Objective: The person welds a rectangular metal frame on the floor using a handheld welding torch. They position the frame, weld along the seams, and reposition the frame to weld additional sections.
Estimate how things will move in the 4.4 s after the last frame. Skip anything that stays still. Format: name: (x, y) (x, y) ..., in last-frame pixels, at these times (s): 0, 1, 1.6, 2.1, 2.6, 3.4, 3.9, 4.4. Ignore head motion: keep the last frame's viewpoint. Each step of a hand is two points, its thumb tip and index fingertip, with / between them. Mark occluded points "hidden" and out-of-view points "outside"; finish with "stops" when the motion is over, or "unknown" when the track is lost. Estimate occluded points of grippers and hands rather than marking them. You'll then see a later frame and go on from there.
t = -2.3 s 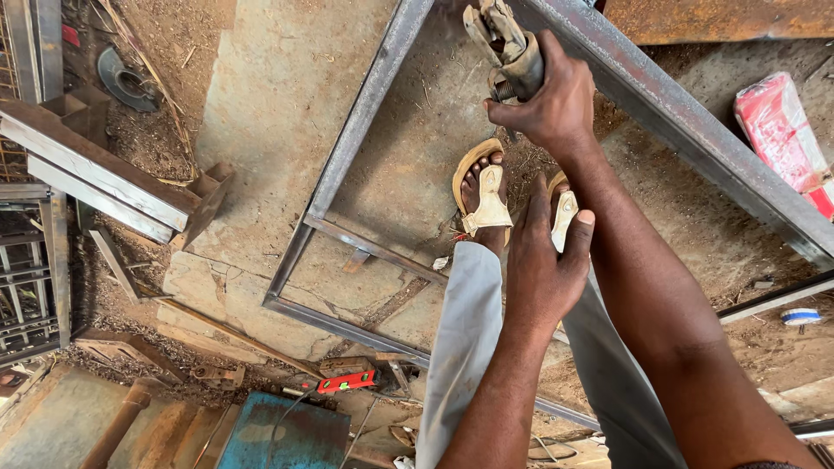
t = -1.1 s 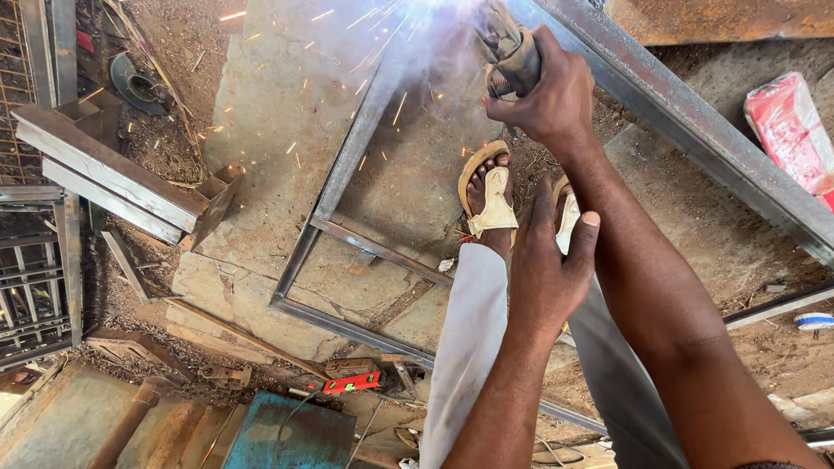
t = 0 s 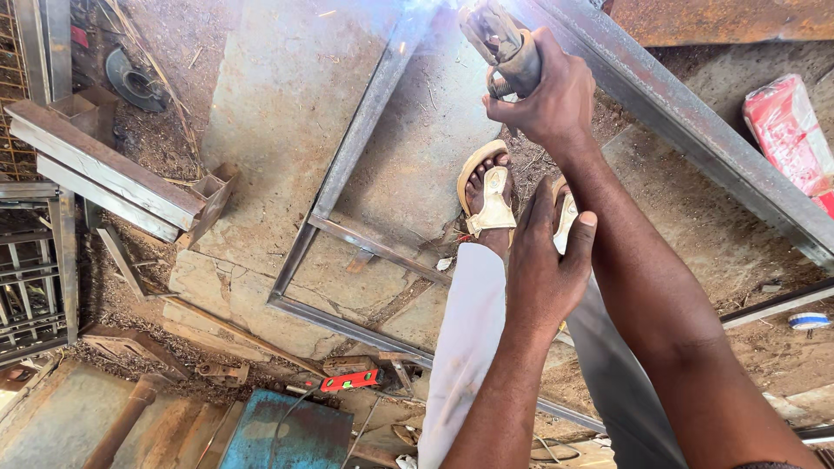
welding torch (electrode holder): (509, 53) (512, 51) (526, 60) (606, 120) (558, 185) (517, 175) (520, 161) (532, 140)
left hand: (594, 213)/(548, 178) (597, 215)/(552, 177) (591, 211)/(548, 172) (580, 214)/(550, 193) (639, 224)/(591, 213) (558, 176)/(550, 171) (557, 165)/(545, 158) (556, 166)/(544, 160)
right hand: (485, 97)/(524, 48) (494, 95)/(529, 50) (502, 85)/(537, 42) (596, 150)/(614, 102) (575, 197)/(553, 166) (545, 179)/(523, 158) (538, 153)/(526, 146) (539, 133)/(546, 124)

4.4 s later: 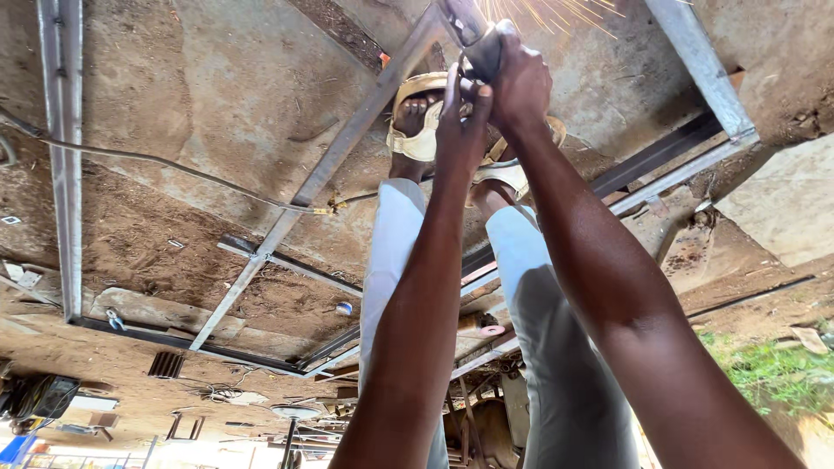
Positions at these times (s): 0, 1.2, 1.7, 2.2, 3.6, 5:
right hand: (495, 49)/(500, 51) (471, 81)/(508, 28) (470, 81)/(509, 24) (473, 79)/(510, 29) (473, 82)/(509, 19) (473, 81)/(505, 38)

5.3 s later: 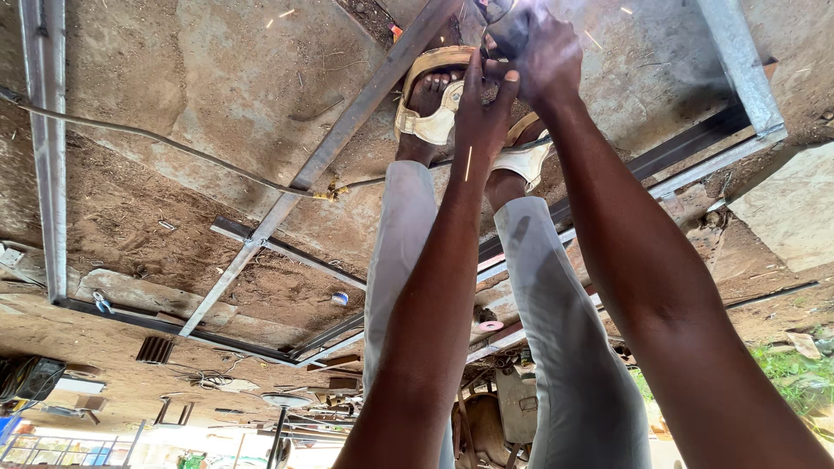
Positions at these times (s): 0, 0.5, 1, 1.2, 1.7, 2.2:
welding torch (electrode holder): (504, 23) (503, 23) (543, 40) (558, 38) (559, 23) (517, 25)
left hand: (516, 76)/(475, 49) (513, 77)/(472, 48) (508, 78)/(491, 56) (529, 72)/(511, 41) (535, 81)/(524, 55) (506, 102)/(505, 82)
right hand: (488, 67)/(525, 28) (481, 66)/(519, 18) (497, 54)/outside (514, 37)/outside (513, 31)/outside (490, 64)/(520, 16)

